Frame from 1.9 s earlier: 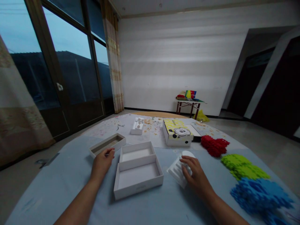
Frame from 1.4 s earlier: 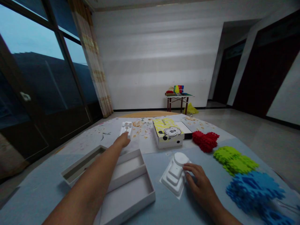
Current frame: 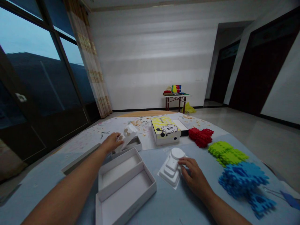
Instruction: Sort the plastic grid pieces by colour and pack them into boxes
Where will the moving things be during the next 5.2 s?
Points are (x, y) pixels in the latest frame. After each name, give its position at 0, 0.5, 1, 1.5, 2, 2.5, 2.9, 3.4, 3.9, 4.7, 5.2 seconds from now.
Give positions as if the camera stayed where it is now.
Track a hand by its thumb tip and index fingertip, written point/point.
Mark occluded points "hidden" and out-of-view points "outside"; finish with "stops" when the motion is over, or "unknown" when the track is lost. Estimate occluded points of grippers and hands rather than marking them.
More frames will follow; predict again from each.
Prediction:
white box with grey interior: (128, 146) (128, 146) (127, 146) (119, 151) (119, 151) (117, 153) (116, 153) (116, 153) (116, 153) (116, 153) (112, 139)
white insert with cutouts: (125, 137) (85, 157) (67, 169) stops
left hand: (123, 141)/(122, 137) (80, 158)/(82, 150) (112, 159)/(116, 158) (103, 166)/(108, 166) (97, 164)/(105, 160) (95, 169)/(105, 166) (94, 170)/(104, 165) (97, 169)/(105, 163) (98, 166)/(103, 164) (104, 159)/(101, 167) (97, 149)/(97, 149)

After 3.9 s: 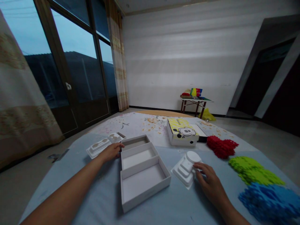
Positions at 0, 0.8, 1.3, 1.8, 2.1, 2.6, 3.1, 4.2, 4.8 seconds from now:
white box with grey interior: (135, 142) (135, 142) (134, 130) (160, 158) (195, 195) (214, 223) (207, 217) stops
empty white box: (145, 182) (145, 182) (145, 182) (145, 182) (145, 182) (150, 178) (151, 158) (151, 163) (151, 163)
empty white box: (139, 156) (139, 156) (139, 156) (139, 156) (139, 156) (139, 156) (141, 146) stops
stack of blue grid pieces: (270, 199) (270, 199) (270, 199) (270, 199) (270, 199) (270, 199) (270, 199) (270, 199) (259, 195)
left hand: (122, 149)/(124, 148) (126, 144)/(123, 150) (123, 134)/(122, 135) unknown
right hand: (198, 173)/(193, 167) (197, 171)/(193, 166) (200, 170)/(195, 164) (215, 161)/(210, 157) (212, 178)/(204, 170) (222, 197)/(215, 195) (214, 189)/(206, 181) (241, 161)/(236, 155) (274, 220)/(241, 172)

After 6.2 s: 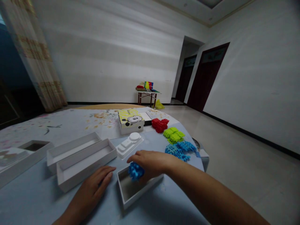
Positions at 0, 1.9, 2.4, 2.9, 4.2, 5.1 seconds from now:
white box with grey interior: (137, 186) (140, 178) hidden hidden (98, 184) (94, 192)
stack of blue grid pieces: (136, 171) (91, 185) stops
stack of blue grid pieces: (175, 152) hidden (153, 158) (141, 162) (139, 167) (110, 175)
loose pile of blue grid pieces: (187, 147) hidden (170, 155) (159, 159) (150, 161) (150, 161)
left hand: (111, 177)/(116, 169) (125, 189)/(122, 160) unknown

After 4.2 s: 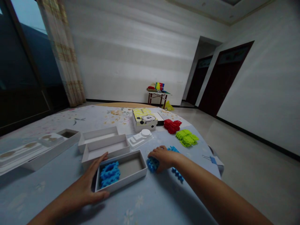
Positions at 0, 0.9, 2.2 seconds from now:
stack of blue grid pieces: (153, 163) (129, 166) (122, 170)
left hand: (105, 189)/(106, 154) (110, 181)/(113, 179) (111, 181)/(112, 166)
right hand: (158, 173)/(148, 158) (135, 177)/(123, 160) (116, 167)/(115, 160)

